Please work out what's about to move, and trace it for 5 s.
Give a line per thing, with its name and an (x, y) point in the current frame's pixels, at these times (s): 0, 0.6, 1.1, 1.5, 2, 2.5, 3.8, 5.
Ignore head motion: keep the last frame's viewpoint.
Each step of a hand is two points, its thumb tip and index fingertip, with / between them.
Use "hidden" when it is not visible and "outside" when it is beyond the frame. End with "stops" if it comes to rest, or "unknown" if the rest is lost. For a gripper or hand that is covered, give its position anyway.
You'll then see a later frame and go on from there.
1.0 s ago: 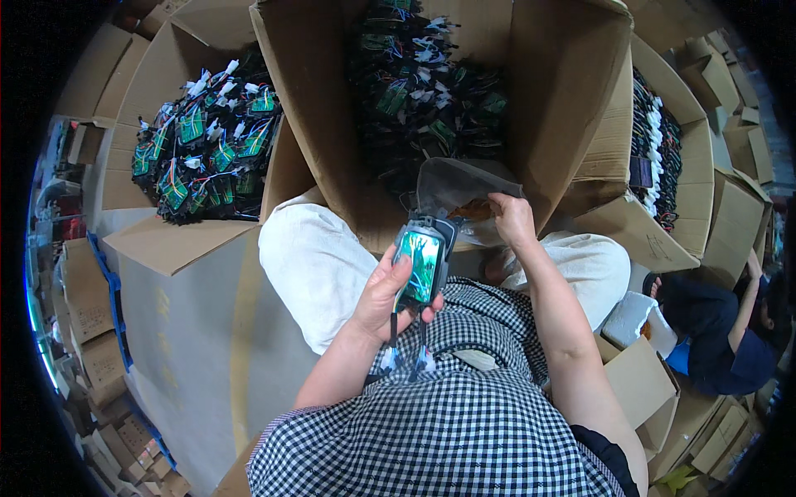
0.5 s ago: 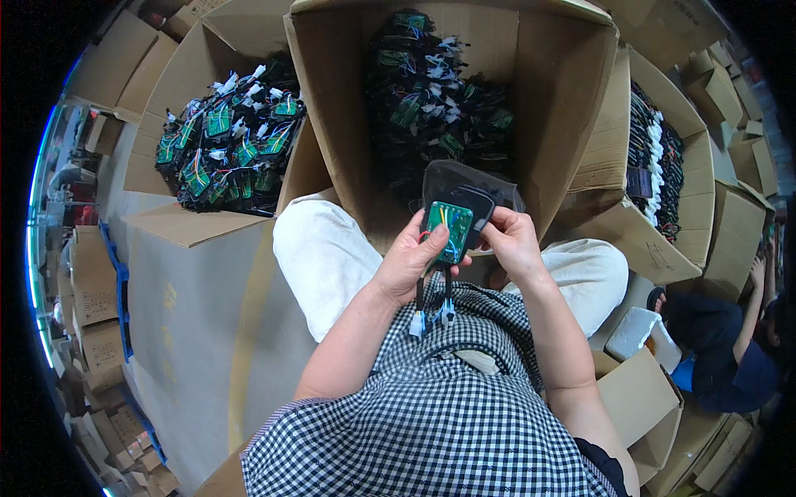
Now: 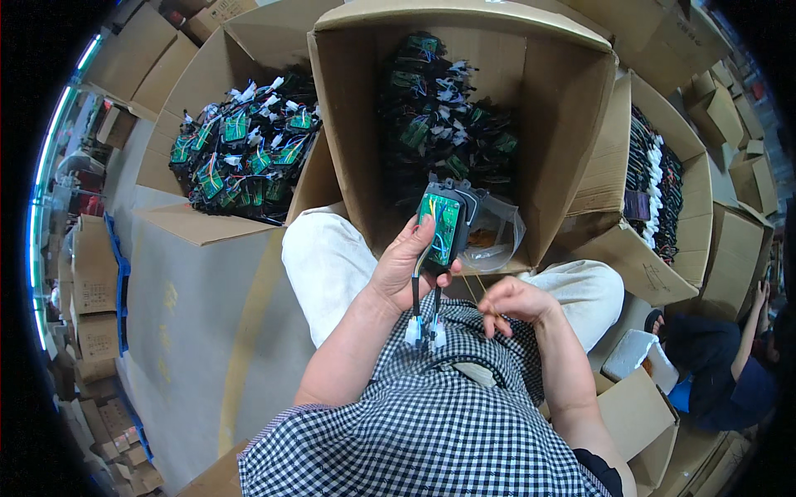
bundle of green circuit board modules with wires: (442, 229) (498, 294) (473, 263) (219, 90) hidden hidden hidden hidden
yellow rubber band: (474, 285) (484, 244) (478, 248) hidden hidden hidden hidden hidden
black module with green circuit board: hidden hidden hidden hidden hidden hidden (446, 229) (462, 270)
left hand: (426, 220)/(443, 218) (481, 302)/(478, 278) (470, 266)/(460, 251) (198, 126)/(230, 108) (442, 165)/(441, 168) (463, 170)/(461, 174) (432, 217)/(437, 216) (482, 250)/(501, 260)
right hand: (495, 306)/(478, 302) (472, 225)/(464, 210) (481, 254)/(469, 218) (511, 231)/(506, 224) (509, 165)/(510, 155) (506, 175)/(508, 164) (509, 271)/(491, 252) (489, 244)/(487, 222)

